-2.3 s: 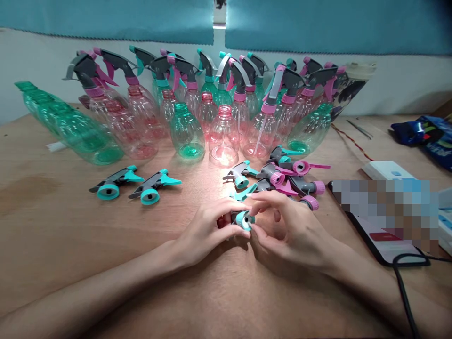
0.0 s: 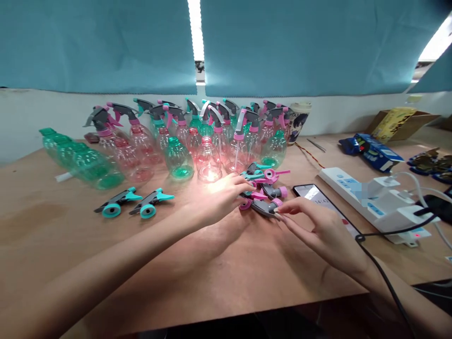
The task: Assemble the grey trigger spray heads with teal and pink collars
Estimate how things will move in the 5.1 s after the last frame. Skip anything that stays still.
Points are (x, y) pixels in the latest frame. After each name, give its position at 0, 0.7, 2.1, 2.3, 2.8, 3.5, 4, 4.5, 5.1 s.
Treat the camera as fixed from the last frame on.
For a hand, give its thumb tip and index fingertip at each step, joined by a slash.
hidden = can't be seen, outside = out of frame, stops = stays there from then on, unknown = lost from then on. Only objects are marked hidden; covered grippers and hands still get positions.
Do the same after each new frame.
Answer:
grey spray head with teal collar: (247, 183) (235, 184) stops
grey spray head with teal collar: (150, 202) (146, 209) (202, 219) (203, 219) (205, 221) (205, 220) (203, 218) (204, 219) (203, 214)
small white washer: hidden hidden (208, 221) (209, 221) (212, 226) (211, 222) (211, 219) (212, 223) (216, 228)
left hand: (246, 199)/(254, 193) (139, 220)/(154, 214) (209, 230)/(209, 218) (208, 230)/(209, 218) (208, 232)/(214, 221) (208, 230)/(216, 219) (210, 227)/(213, 214) (209, 228)/(213, 216) (205, 224)/(212, 213)
right hand: (284, 217)/(278, 212) (209, 212)/(209, 195) (209, 233)/(208, 218) (208, 235)/(207, 220) (208, 238)/(208, 225) (209, 228)/(213, 232) (214, 224)/(212, 228) (214, 222)/(217, 221) (216, 220)/(217, 225)

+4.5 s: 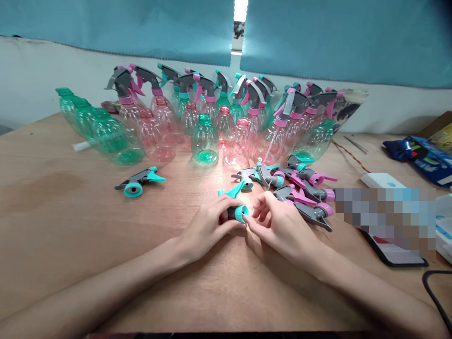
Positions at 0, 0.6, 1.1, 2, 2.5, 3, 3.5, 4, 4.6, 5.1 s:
grey spray head with teal collar: (237, 211) (238, 206) (235, 205) (297, 217) (286, 218) (286, 228) (287, 230) (289, 231) (289, 226) (291, 230)
small white washer: (244, 217) (248, 222) (251, 227) (251, 228) (244, 219) (264, 227) (264, 232) (266, 235) (267, 230) (265, 229)
left hand: (241, 222)/(246, 210) (236, 217)/(245, 206) (239, 216)/(241, 203) (257, 224)/(252, 211) (249, 219)/(242, 222) (266, 224)/(262, 224) (258, 228)/(261, 227) (261, 233)/(260, 232) (258, 230)/(256, 233) (255, 228)/(251, 235)
right hand: (248, 217)/(253, 215) (249, 214)/(249, 220) (258, 227)/(276, 240) (272, 224)/(270, 212) (265, 225)/(260, 209) (262, 234)/(256, 217) (262, 238)/(256, 221) (265, 241)/(260, 224) (268, 232)/(264, 222) (268, 232)/(263, 221)

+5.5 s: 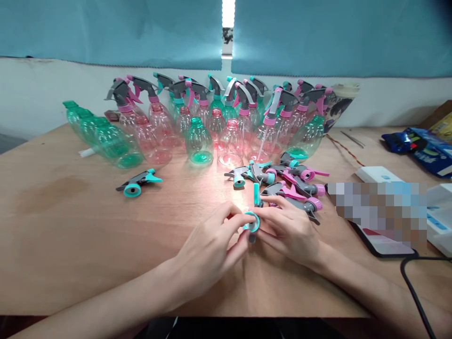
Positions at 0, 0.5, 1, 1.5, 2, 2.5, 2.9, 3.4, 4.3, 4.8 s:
grey spray head with teal collar: (252, 220) (267, 196) (271, 184) (284, 200) (301, 219) stops
grey spray head with teal collar: (137, 183) (137, 183) (139, 186) (185, 213) (216, 212) (223, 204) (222, 201) (226, 205) (237, 212) (241, 216)
grey spray head with teal collar: (290, 160) (290, 160) (290, 160) (290, 160) (291, 160) (281, 171) (272, 172) stops
small white washer: (251, 222) (266, 198) hidden hidden hidden hidden hidden hidden hidden hidden
small white washer: hidden hidden hidden hidden hidden hidden hidden (227, 204) (236, 212) (239, 213)
left hand: (244, 232)/(258, 225) (170, 206)/(179, 199) (143, 195)/(143, 186) (185, 225)/(190, 217) (223, 220)/(219, 214) (231, 213)/(227, 204) (227, 209)/(224, 203) (229, 214)/(226, 201) (230, 221)/(238, 203) (221, 184)/(225, 178)
right hand: (255, 225)/(249, 214) (269, 210)/(265, 194) (276, 179)/(278, 172) (250, 194)/(248, 175) (279, 165)/(274, 163) (275, 175)/(271, 171) (268, 177)/(266, 169) (269, 195)/(278, 171) (240, 225)/(238, 211) (239, 225)/(239, 219)

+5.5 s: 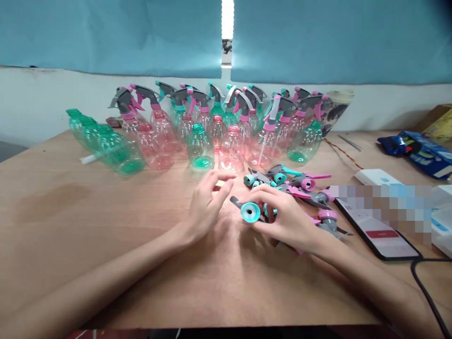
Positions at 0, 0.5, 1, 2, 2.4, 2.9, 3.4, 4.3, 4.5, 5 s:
grey spray head with teal collar: (251, 213) (245, 211) (244, 216) (244, 217) (244, 220) (244, 221) (246, 214) (244, 219) (242, 220) (245, 222)
small white washer: (250, 212) (243, 210) (242, 214) (242, 215) (241, 218) (239, 220) (238, 212) (242, 218) stops
left hand: (233, 182)/(239, 179) (235, 222)/(244, 210) (234, 221)/(243, 215) (235, 214)/(243, 213) (236, 215)/(239, 219) (233, 216)/(238, 224) (228, 211)/(234, 213) (234, 220)/(238, 220) (234, 221)/(238, 220) (238, 217)/(240, 216)
right hand: (253, 219)/(241, 210) (243, 217)/(240, 211) (243, 222)/(245, 219) (241, 222)/(248, 219) (238, 226)/(244, 220) (238, 225)/(246, 219) (238, 224)/(233, 202) (240, 225)/(231, 208) (242, 225)/(231, 209) (242, 225)/(234, 212)

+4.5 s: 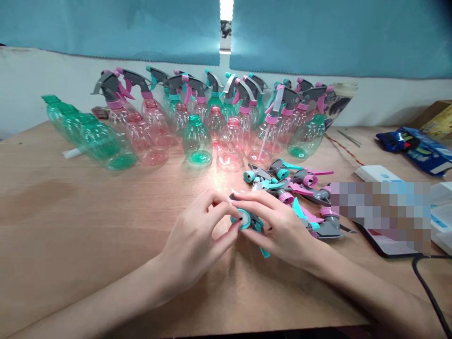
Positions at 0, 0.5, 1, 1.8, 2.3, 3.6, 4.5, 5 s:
grey spray head with teal collar: (311, 221) (311, 221) (311, 221) (311, 221) hidden (295, 216) (209, 248) (227, 219)
grey spray head with teal collar: (244, 220) (247, 223) (249, 228) (250, 228) (272, 216) hidden (307, 220) (300, 220)
small white washer: (242, 219) (246, 220) hidden hidden (265, 212) hidden hidden hidden
left hand: (235, 222)/(240, 221) (240, 218)/(242, 217) (242, 222)/(238, 225) (246, 227)/(248, 229) (241, 225)/(248, 228) (295, 213)/(283, 206) (231, 232)/(221, 222) (230, 223)/(228, 212)
right hand: (243, 226)/(232, 209) (245, 226)/(236, 212) (248, 225)/(237, 216) (244, 233)/(240, 216) (257, 228)/(262, 208) (308, 263)/(311, 246) (296, 237)/(291, 239) (270, 213)/(268, 217)

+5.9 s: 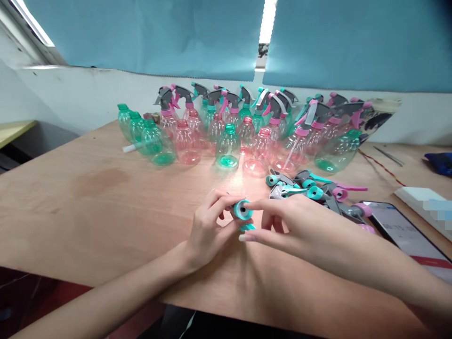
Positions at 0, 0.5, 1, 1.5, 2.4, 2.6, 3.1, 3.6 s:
grey spray head with teal collar: (242, 211) (246, 212) (251, 216) (252, 217) (252, 226) (254, 242) (295, 242) (293, 255)
small white washer: (243, 210) (245, 210) (251, 213) (253, 215) (251, 225) (253, 242) (275, 281) (301, 266)
left hand: (247, 215)/(246, 202) (246, 215)/(246, 203) (251, 223)/(247, 208) (253, 224)/(252, 214) (250, 237)/(255, 230) (245, 239)/(253, 244) (255, 252)/(268, 273) (286, 261)/(306, 269)
right hand: (247, 235)/(247, 226) (250, 218)/(248, 217) (257, 226)/(251, 213) (258, 226)/(254, 220) (249, 236)/(243, 222) (254, 246)/(251, 241) (287, 253)/(282, 246) (284, 267)/(279, 254)

